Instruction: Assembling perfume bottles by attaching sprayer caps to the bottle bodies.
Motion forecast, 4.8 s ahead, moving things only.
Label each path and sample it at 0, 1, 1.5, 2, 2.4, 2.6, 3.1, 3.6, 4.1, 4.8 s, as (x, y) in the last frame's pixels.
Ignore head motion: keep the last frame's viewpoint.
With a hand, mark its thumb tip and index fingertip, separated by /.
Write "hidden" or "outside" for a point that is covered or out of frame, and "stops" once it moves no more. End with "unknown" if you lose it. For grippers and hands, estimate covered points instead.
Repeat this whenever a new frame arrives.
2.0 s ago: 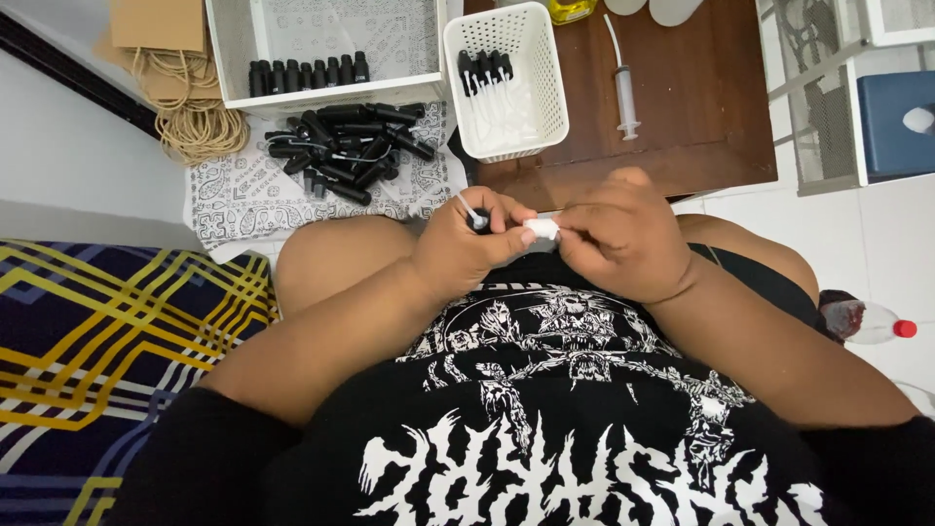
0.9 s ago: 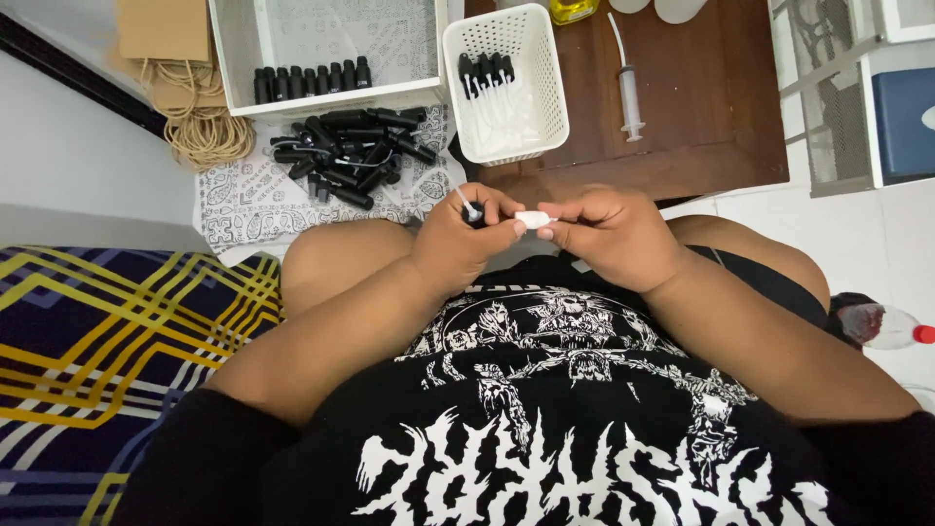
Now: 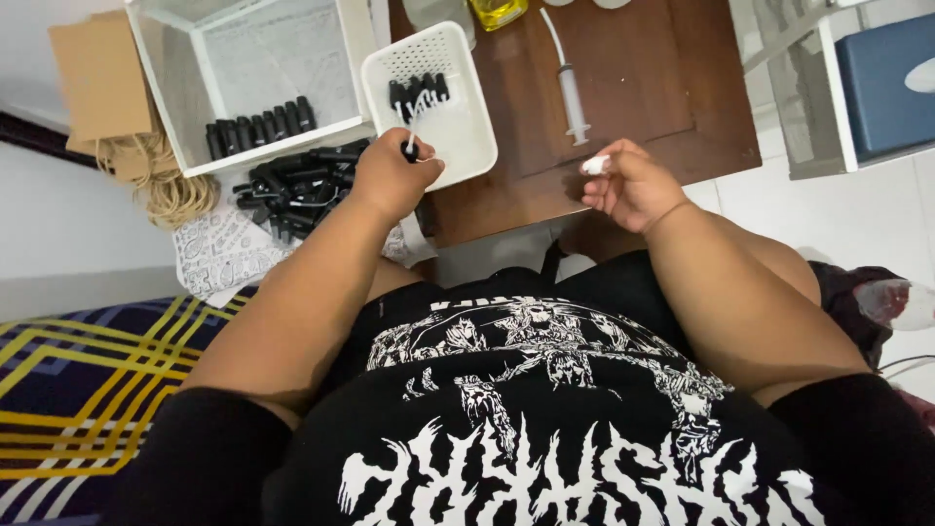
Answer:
crumpled white tissue: (595, 165) (596, 166) (575, 196) (494, 228) (511, 193) (518, 188) (514, 180) (511, 186) (509, 189) (514, 198)
black sprayer cap with dip tube: (411, 150) (391, 131) (366, 167) (426, 196) (467, 186) (487, 187) (486, 180) (482, 183) (483, 189) (489, 195)
left hand: (433, 166)/(423, 160) (382, 115)/(412, 115) (348, 161)/(378, 140) (414, 188)/(440, 176) (452, 181)/(469, 168) (476, 174)/(484, 163) (478, 169)/(476, 158) (476, 177)/(476, 172) (481, 178)/(483, 175) (485, 186)/(482, 184)
right hand: (603, 165)/(602, 158) (595, 160)/(592, 157) (566, 173)/(564, 164) (472, 189)/(469, 194) (479, 220)/(472, 162) (484, 216)/(479, 164) (474, 208)/(474, 173) (474, 209)/(473, 180) (476, 218)/(472, 185) (476, 222)/(473, 197)

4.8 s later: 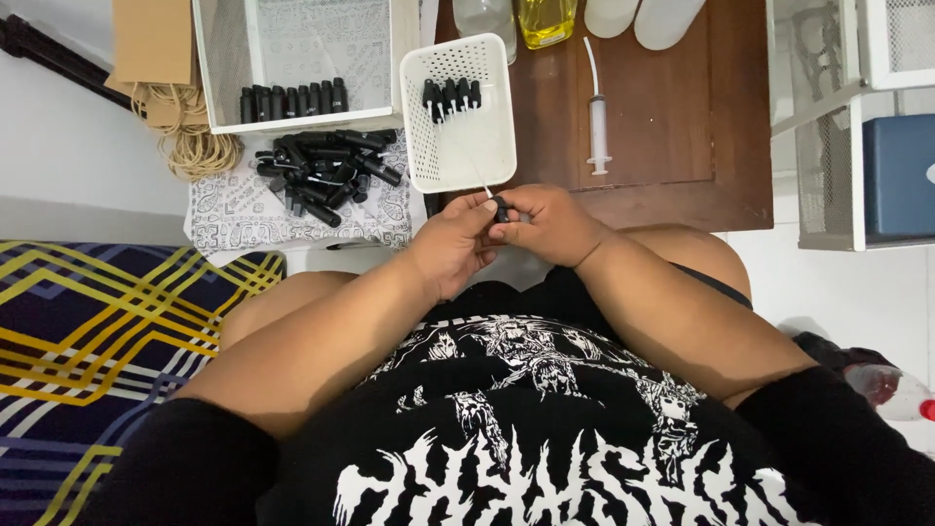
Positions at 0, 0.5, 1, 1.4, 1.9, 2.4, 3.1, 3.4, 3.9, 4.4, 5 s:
crumpled white tissue: (524, 218) (521, 223) (523, 222) (538, 205) hidden hidden (551, 191) (546, 193) stops
black sprayer cap with dip tube: (501, 210) (499, 214) (499, 214) (418, 166) (432, 167) (441, 165) (482, 130) (489, 143) (487, 146) (469, 99) (449, 97)
left hand: (498, 202)/(496, 199) (497, 207)/(490, 203) (496, 208)/(489, 205) (441, 173)/(428, 161) (440, 168)/(429, 163) (452, 164)/(439, 157) (436, 117)/(438, 106) (455, 141)/(459, 128) (452, 122)/(463, 126) (440, 105)/(434, 105) (447, 121)/(438, 110)
right hand: (483, 234)/(485, 209) (483, 239)/(482, 210) (483, 241)/(484, 215) (501, 207)/(505, 199) (517, 189)/(517, 195) (516, 184)/(515, 195) (547, 147)/(540, 158) (543, 150)/(538, 162) (540, 152)/(535, 162) (537, 151)/(534, 163) (534, 161)/(532, 172)

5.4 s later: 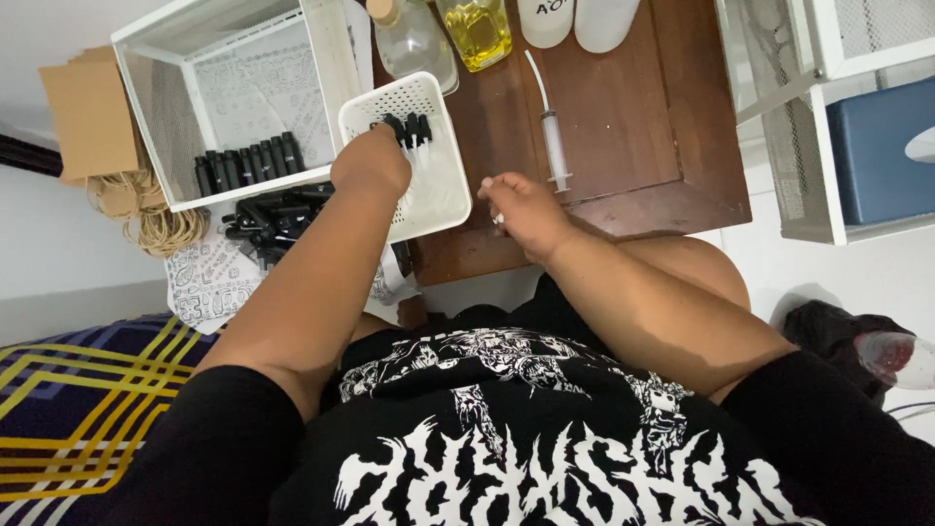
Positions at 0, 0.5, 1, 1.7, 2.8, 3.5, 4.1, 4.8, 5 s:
crumpled white tissue: (498, 219) (485, 195) (507, 210) (510, 237) hidden (502, 248) (494, 277) hidden hidden
black sprayer cap with dip tube: (390, 124) (372, 133) stops
black sprayer cap with dip tube: hidden hidden hidden hidden (237, 198) (458, 221) (454, 244) (460, 236) (466, 241)
left hand: (395, 164)/(386, 151) (354, 158)/(351, 154) (284, 251)/(277, 244) (298, 254)/(293, 229) (177, 225)/(179, 221) (398, 228)/(391, 229) (452, 241)/(461, 235) (438, 229)/(449, 235) (447, 232)/(459, 254)
right hand: (487, 181)/(484, 194) (490, 202)/(482, 181) (511, 203)/(499, 205) (509, 231)/(504, 237) (482, 255)/(491, 263) (475, 222)/(469, 217) (459, 239)/(470, 267) (452, 243)/(461, 239) (453, 250)/(454, 239)

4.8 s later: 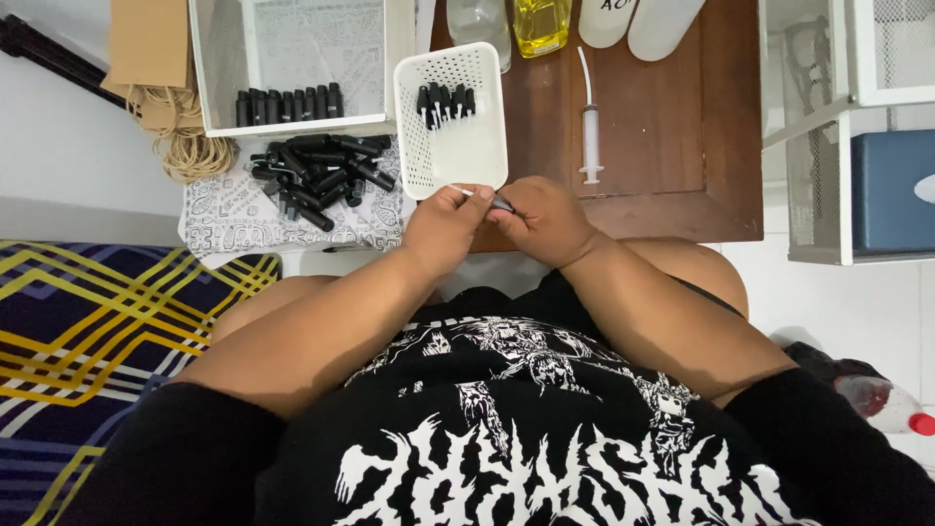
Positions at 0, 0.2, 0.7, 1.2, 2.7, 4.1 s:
crumpled white tissue: hidden hidden hidden hidden (518, 212) (442, 258)
black sprayer cap with dip tube: (498, 203) (502, 211) (492, 225) (436, 187) (468, 204) (423, 216)
left hand: (480, 191)/(488, 201) (488, 196)/(491, 224) (490, 220)/(490, 243) (422, 176)/(436, 207) (468, 192)/(467, 202) (404, 197)/(446, 177)
right hand: (490, 209)/(497, 209) (487, 218)/(489, 209) (477, 233)/(490, 245) (513, 180)/(530, 196) (487, 235)/(483, 199) (409, 227)/(405, 217)

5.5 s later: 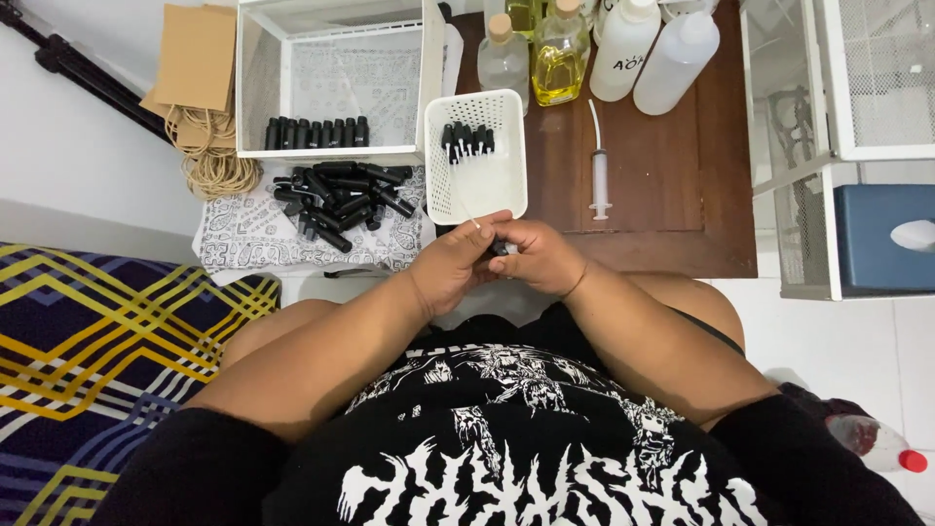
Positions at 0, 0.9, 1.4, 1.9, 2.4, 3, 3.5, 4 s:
crumpled white tissue: (511, 248) (503, 224) (491, 244) (507, 232) (528, 207) (492, 243) (515, 230) (551, 189)
black sprayer cap with dip tube: (498, 247) (475, 267) (477, 262) (482, 263) (487, 264) (473, 268) (484, 276) (476, 264)
left hand: (491, 226)/(508, 214) (482, 238)/(494, 242) (485, 249)/(487, 267) (493, 259)/(499, 271) (494, 259)/(501, 272) (482, 246)/(489, 260) (492, 263)/(496, 278) (484, 255)/(489, 270)
right hand: (485, 265)/(474, 238) (499, 234)/(496, 212) (488, 241)/(480, 237) (504, 220)/(501, 222) (532, 197)/(529, 194) (490, 246)/(480, 232) (510, 216)/(509, 216) (552, 179)/(549, 177)

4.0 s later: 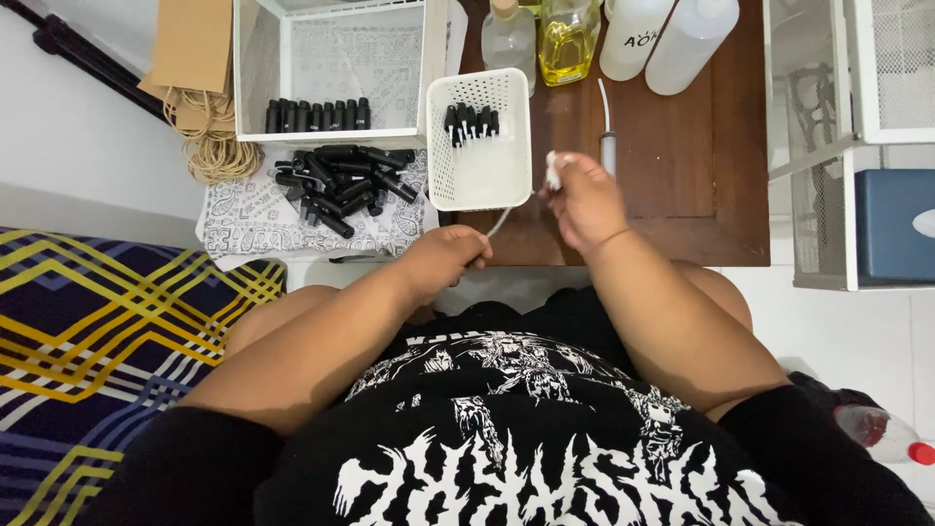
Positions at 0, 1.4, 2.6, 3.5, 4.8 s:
crumpled white tissue: (554, 171) (536, 180) (540, 213) (550, 203) (554, 195)
black sprayer cap with dip tube: (476, 248) (459, 113) (449, 118) stops
left hand: (484, 240)/(489, 255) (490, 134)/(482, 129) (335, 211)/(330, 203) (303, 224)/(299, 218) (327, 193)/(329, 185)
right hand: (554, 161)/(551, 158) (536, 170)/(535, 175) (539, 200)/(539, 205) (549, 197)/(550, 201) (545, 195)/(545, 204)

